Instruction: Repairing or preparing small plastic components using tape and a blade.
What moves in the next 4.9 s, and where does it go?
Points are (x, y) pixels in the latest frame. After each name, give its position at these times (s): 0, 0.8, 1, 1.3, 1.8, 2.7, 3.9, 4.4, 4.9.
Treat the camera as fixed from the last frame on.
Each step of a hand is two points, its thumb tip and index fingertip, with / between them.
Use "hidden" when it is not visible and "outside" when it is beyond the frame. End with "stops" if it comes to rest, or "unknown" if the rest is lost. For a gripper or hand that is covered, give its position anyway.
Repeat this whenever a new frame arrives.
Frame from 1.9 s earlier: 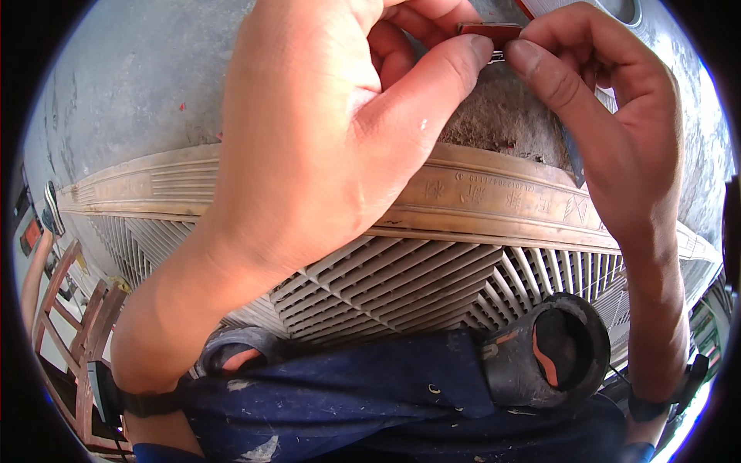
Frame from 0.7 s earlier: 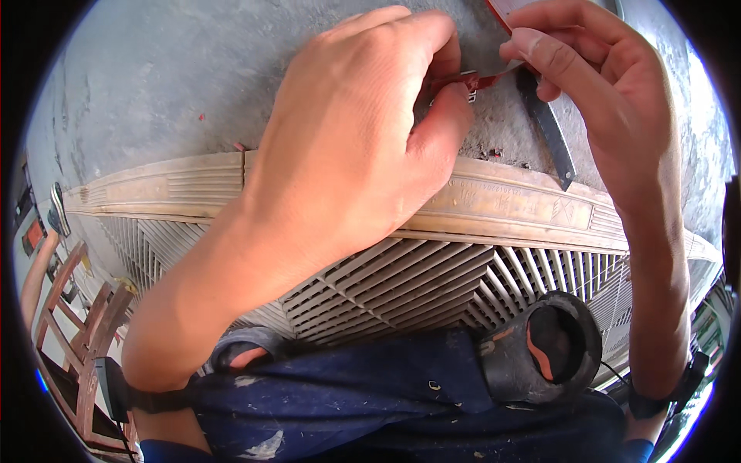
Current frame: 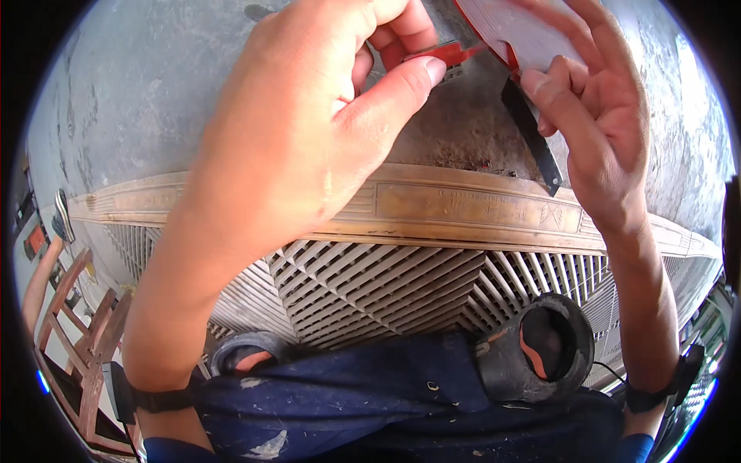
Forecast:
small black plastic component with red tape: (438, 58) (394, 69) (406, 80) (401, 82) (418, 85) (422, 80) (428, 67) hidden hidden
dark utility knife blade: (531, 137) (528, 146) (509, 169) (506, 148) (457, 101) (455, 100) (508, 170) stops
left hand: (442, 69)/(430, 78) (389, 93)/(404, 77) (400, 103)/(416, 84) (398, 114)/(418, 88) (392, 117)/(415, 95) (386, 113)/(408, 97) (448, 96)/(443, 63) (456, 88)/(437, 76) (410, 31)/(401, 32)
right hand: (536, 75)/outside (562, 181)/(576, 183) (537, 194)/(545, 180) (538, 177)/(535, 160) (490, 126)/(474, 98) (495, 134)/(478, 116) (496, 91)/(480, 69) (513, 107)/(510, 100) unknown

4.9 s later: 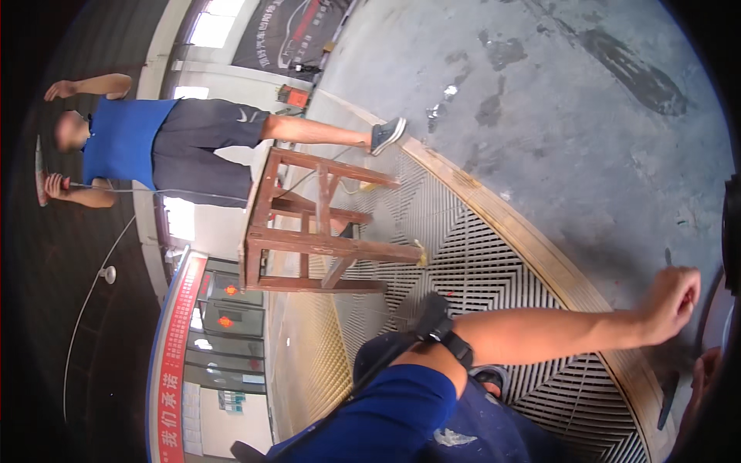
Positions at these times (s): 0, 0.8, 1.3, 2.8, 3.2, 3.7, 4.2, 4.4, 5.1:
left hand: (688, 304)/(686, 304) (676, 329)/(689, 318) (672, 324)/(688, 312) (672, 332)/(682, 318) (673, 333)/(679, 319) (672, 336)/(676, 324) (671, 325)/(674, 315) (669, 324)/(672, 315) (673, 332)/(679, 323)

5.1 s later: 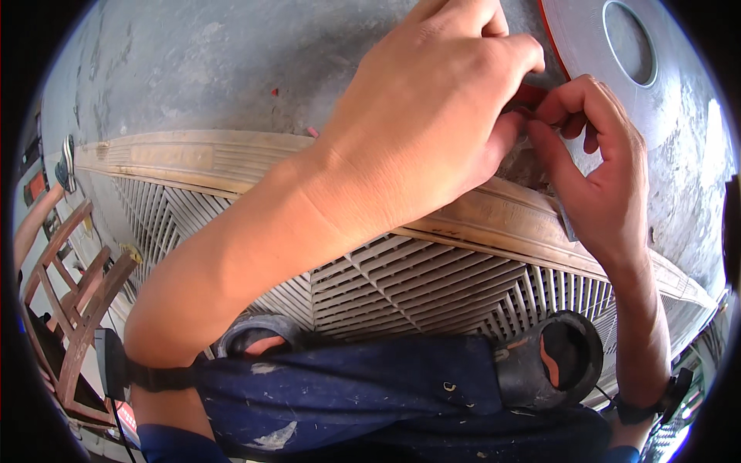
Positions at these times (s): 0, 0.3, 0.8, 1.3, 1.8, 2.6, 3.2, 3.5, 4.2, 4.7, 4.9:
small black plastic component with red tape: (524, 98) (535, 96) (532, 78) (549, 82) (552, 86) (549, 80) (550, 77) (547, 83) (554, 82) (545, 80) (528, 85)
left hand: (508, 105)/(513, 84) (510, 90)/(521, 65) (535, 101)/(531, 66) (538, 99)/(536, 61) (545, 101)/(547, 63) (531, 104)/(534, 73) (537, 103)/(536, 78) (540, 100)/(537, 82) (547, 91)/(543, 77) (525, 69)/(534, 61) (533, 68)/(546, 62)
right hand: (542, 129)/(553, 115) (549, 143)/(558, 128) (564, 122)/(568, 111) (566, 106)/(564, 99) (566, 104)/(563, 100) (565, 104)/(564, 101) (564, 98)/(561, 94) (558, 96)/(558, 97) (548, 102)/(559, 99) (533, 133)/(544, 76) (552, 118)/(591, 34)

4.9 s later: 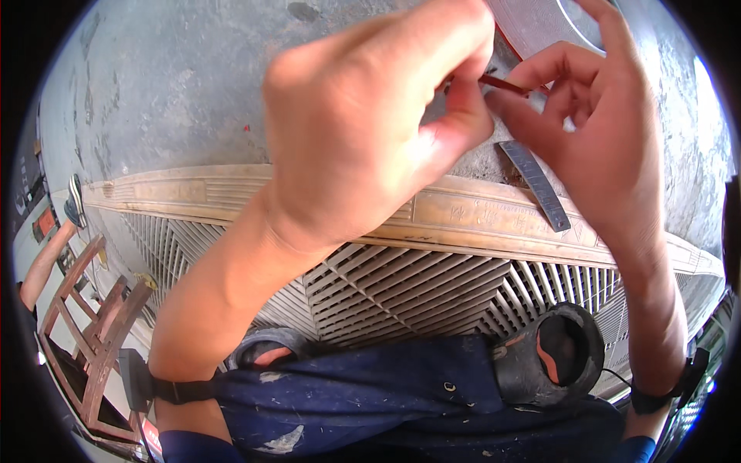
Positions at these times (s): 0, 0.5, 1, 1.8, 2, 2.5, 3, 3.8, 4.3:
small black plastic component with red tape: (463, 81) (483, 71) (486, 75) (476, 66) (475, 71) (472, 81) (481, 84) (460, 86) (449, 88)
dark utility knife blade: (536, 185) (536, 185) (536, 185) (536, 185) (536, 185) (536, 185) (536, 185) (536, 185) (523, 151)
roll of red-backed double-sided tape: (573, 17) (578, 21) (588, 26) (572, 33) (572, 35) (573, 31) (574, 34) (579, 26) (579, 26)
left hand: (471, 62)/(472, 53) (469, 69)/(453, 45) (471, 72)/(452, 47) (485, 58)/(482, 40) (480, 50)/(467, 35) (482, 65)/(472, 44) (496, 76)/(477, 49) (435, 98)/(453, 89) (431, 119)/(457, 102)
right hand: (502, 109)/(532, 7) (505, 77)/(509, 51) (508, 92)/(507, 77) (498, 70)/(517, 47) (498, 70)/(517, 47) (499, 76)/(518, 61) (508, 78)/(519, 62) (557, 127)/(565, 99) (541, 175)/(547, 154)

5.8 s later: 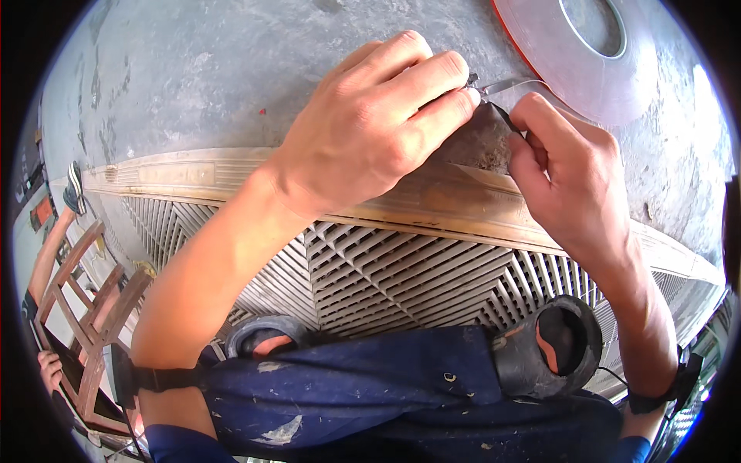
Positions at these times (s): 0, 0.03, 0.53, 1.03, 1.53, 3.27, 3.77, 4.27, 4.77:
small black plastic component with red tape: (472, 84) (473, 85) (473, 73) (456, 57) (499, 79) (506, 96) (511, 93) (508, 85) (507, 82)
dark utility knife blade: (505, 118) (507, 119) (536, 164) stops
roll of red-backed double-sided tape: (586, 30) (586, 30) (586, 30) (586, 30) (586, 27) (591, 36) (576, 42) stops
left hand: (439, 114)/(465, 97) (440, 115)/(465, 97) (460, 61)/(478, 49) (444, 38)/(446, 31) (501, 89)/(488, 54) unknown
right hand: (518, 131)/(518, 120) (521, 135)/(521, 123) (536, 174)/(548, 130) (524, 98)/(518, 76) (531, 82)/(524, 70) (512, 77)/(514, 70) (529, 60)/(533, 66) (524, 90)/(532, 70) (525, 82)/(524, 66)

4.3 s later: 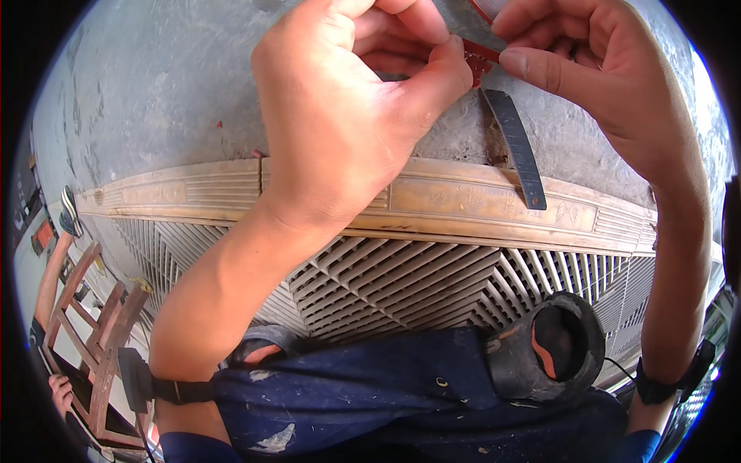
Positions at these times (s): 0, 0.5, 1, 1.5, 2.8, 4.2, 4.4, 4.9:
small black plastic component with red tape: (477, 63) (475, 60) (485, 71) (477, 64) (440, 60) (451, 64) (452, 61) (445, 62)
dark utility knife blade: (519, 147) (519, 147) (519, 147) (519, 147) (527, 155) (511, 103) (502, 88) (486, 82)
roll of red-backed double-sided tape: (556, 6) (553, 6) (572, 3) stops
left hand: (456, 46)/(433, 37) (455, 42)/(435, 30) (502, 50)/(469, 29) (476, 57)/(453, 44) (431, 61)/(451, 52) (411, 115)/(458, 88) (407, 117)/(456, 88) (397, 127)/(455, 86)
right hand: (496, 67)/(505, 43) (498, 57)/(496, 39) (518, 74)/(521, 72) (507, 78)/(477, 19) (560, 183)/(564, 170) (541, 123)/(518, 87) (546, 104)/(519, 76) (536, 113)/(517, 78)

